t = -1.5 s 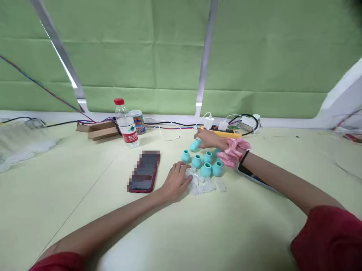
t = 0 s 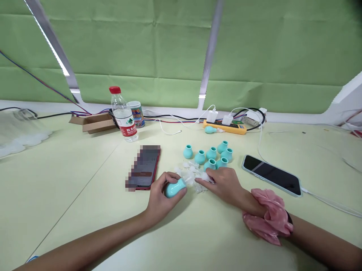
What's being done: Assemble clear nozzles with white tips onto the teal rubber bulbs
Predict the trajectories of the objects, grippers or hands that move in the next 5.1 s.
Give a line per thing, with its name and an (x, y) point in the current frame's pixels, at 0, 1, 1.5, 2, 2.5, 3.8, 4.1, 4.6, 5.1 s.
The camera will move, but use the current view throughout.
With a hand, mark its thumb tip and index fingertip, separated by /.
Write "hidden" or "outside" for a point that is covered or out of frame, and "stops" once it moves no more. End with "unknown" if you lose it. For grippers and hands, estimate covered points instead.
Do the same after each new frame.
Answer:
teal rubber bulb: (174, 189) (187, 206) (191, 207) (187, 202) (184, 197) (174, 190) (181, 197) (176, 168) (178, 156)
clear plastic nozzle: (188, 181) (185, 186) (185, 193) (187, 195) (184, 192) (185, 181) (192, 187) hidden hidden
left hand: (184, 190)/(174, 188) (189, 192)/(191, 192) (192, 199)/(182, 198) (193, 205)/(185, 203) (190, 201)/(185, 198) (187, 188)/(182, 192) (195, 197)/(192, 201) (186, 174)/(187, 168) (180, 155)/(179, 147)
right hand: (198, 177)/(211, 180) (194, 193)/(189, 188) (192, 193)/(189, 192) (195, 195)/(194, 199) (193, 195)/(189, 194) (200, 173)/(196, 176) (187, 183)/(199, 194) (196, 173)/(210, 183) (188, 182)/(192, 177)

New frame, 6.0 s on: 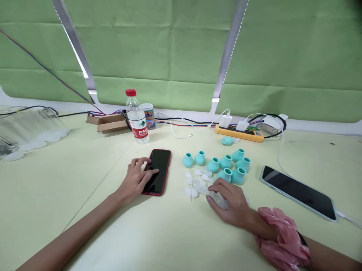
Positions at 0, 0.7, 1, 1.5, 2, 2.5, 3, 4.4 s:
left hand: (150, 173)/(160, 171) (139, 168)/(152, 174) (140, 172)/(153, 177) (135, 177)/(147, 183) (137, 179)/(147, 184) (134, 173)/(144, 174) (139, 175)/(152, 176) (202, 234)/(211, 235)
right hand: (210, 196)/(209, 192) (210, 196)/(208, 194) (210, 195)/(208, 194) (210, 195)/(208, 194) (210, 195)/(208, 194) (210, 195)/(208, 194) (210, 194)/(208, 194) (228, 135)/(227, 129)

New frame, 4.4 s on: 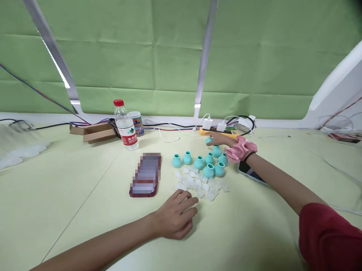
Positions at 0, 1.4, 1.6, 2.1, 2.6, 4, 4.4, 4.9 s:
teal rubber bulb: (209, 141) (188, 210) (186, 206) (184, 206) (203, 213) stops
clear plastic nozzle: hidden (198, 204) (196, 200) (191, 188) (198, 190) (198, 190) (198, 191) (201, 190)
white nozzle tip: hidden (205, 203) (211, 189) (203, 184) hidden hidden hidden hidden
left hand: (190, 217)/(197, 217) (200, 208)/(197, 217) (197, 202)/(199, 204) (190, 190)/(191, 186) (196, 193)/(195, 190) (195, 191)/(196, 196) (195, 192)/(194, 197) (195, 192)/(192, 200)
right hand: (208, 136)/(208, 130) (200, 191)/(207, 204) (206, 174)/(209, 189) (200, 188)/(204, 182) (199, 196)/(200, 202) (196, 198)/(194, 193) (196, 201)/(194, 196) (203, 197)/(202, 203)

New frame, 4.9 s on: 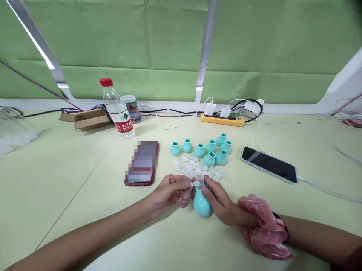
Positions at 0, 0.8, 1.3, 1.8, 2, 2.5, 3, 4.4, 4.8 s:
teal rubber bulb: (202, 204) (203, 212) (205, 217) (208, 221) (207, 222) (207, 191) (201, 138) stops
clear plastic nozzle: (200, 181) (194, 195) (192, 197) (191, 194) (179, 162) hidden hidden hidden hidden
left hand: (193, 184)/(189, 193) (192, 155)/(191, 159) (206, 194)/(187, 207) (200, 178)/(184, 198) (185, 158)/(177, 175) (190, 178)/(194, 169) (193, 185)/(196, 166) (185, 184)/(194, 173) (186, 182)/(194, 173)
right hand: (201, 190)/(200, 196) (194, 202)/(202, 206) (194, 221)/(200, 219) (200, 234)/(195, 228) (199, 233)/(198, 224) (198, 198)/(196, 187) (198, 139)/(200, 137) (208, 185)/(205, 180) (210, 183)/(205, 180)

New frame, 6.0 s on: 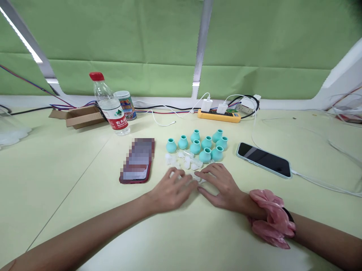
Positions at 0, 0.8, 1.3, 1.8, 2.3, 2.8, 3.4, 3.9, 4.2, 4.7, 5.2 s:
teal rubber bulb: (205, 155) (205, 155) (205, 155) (205, 155) (205, 155) (205, 155) (205, 155) (205, 155) (205, 155) (206, 155) (214, 164)
clear plastic nozzle: hidden hidden (211, 173) (208, 179) (201, 182) (203, 182) (204, 181) (201, 182) (198, 187) (194, 178) (195, 177)
left hand: (190, 190)/(198, 185) (198, 197)/(203, 187) (196, 189)/(200, 183) (193, 181)/(191, 177) (195, 186)/(199, 179) (196, 186)/(203, 180) (196, 186)/(205, 179) (198, 188)/(198, 171) (202, 195)/(202, 186) (197, 187)/(196, 174) (198, 185)/(197, 176)
right hand: (202, 185)/(196, 175) (201, 177)/(194, 170) (211, 175)/(208, 178) (207, 184)/(204, 175) (201, 188)/(199, 179) (201, 190)/(203, 183) (203, 187)/(206, 182) (205, 190)/(207, 187) (204, 193)/(205, 191) (209, 159)/(211, 149) (216, 174)/(218, 165)

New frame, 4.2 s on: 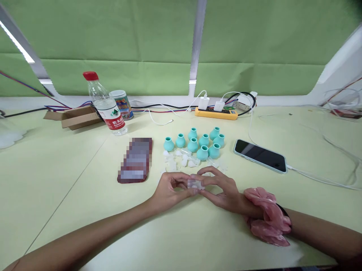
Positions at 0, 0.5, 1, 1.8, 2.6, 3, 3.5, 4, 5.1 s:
teal rubber bulb: (203, 153) (202, 153) (210, 162) (214, 183) (210, 195) (201, 189) (178, 189) (180, 190) (200, 125)
clear plastic nozzle: (195, 184) (190, 175) (190, 174) (194, 180) (195, 198) (186, 174) (186, 175) (194, 185) (210, 111)
white nozzle tip: hidden hidden hidden hidden hidden hidden (195, 170) (203, 182) (215, 106)
left hand: (198, 192)/(198, 183) (193, 185)/(192, 172) (193, 182)/(193, 173) (199, 187)/(199, 181) (202, 204)/(205, 197) (189, 178)/(195, 176) (188, 175)/(189, 185) (196, 191)/(198, 199) (178, 172)/(185, 159)
right hand: (200, 190)/(201, 189) (205, 157)/(207, 147) (211, 171)/(213, 162) (208, 181)/(203, 178) (204, 215)/(201, 205) (205, 185)/(192, 177) (198, 175)/(194, 169) (204, 194)/(199, 184) (212, 103)/(216, 106)

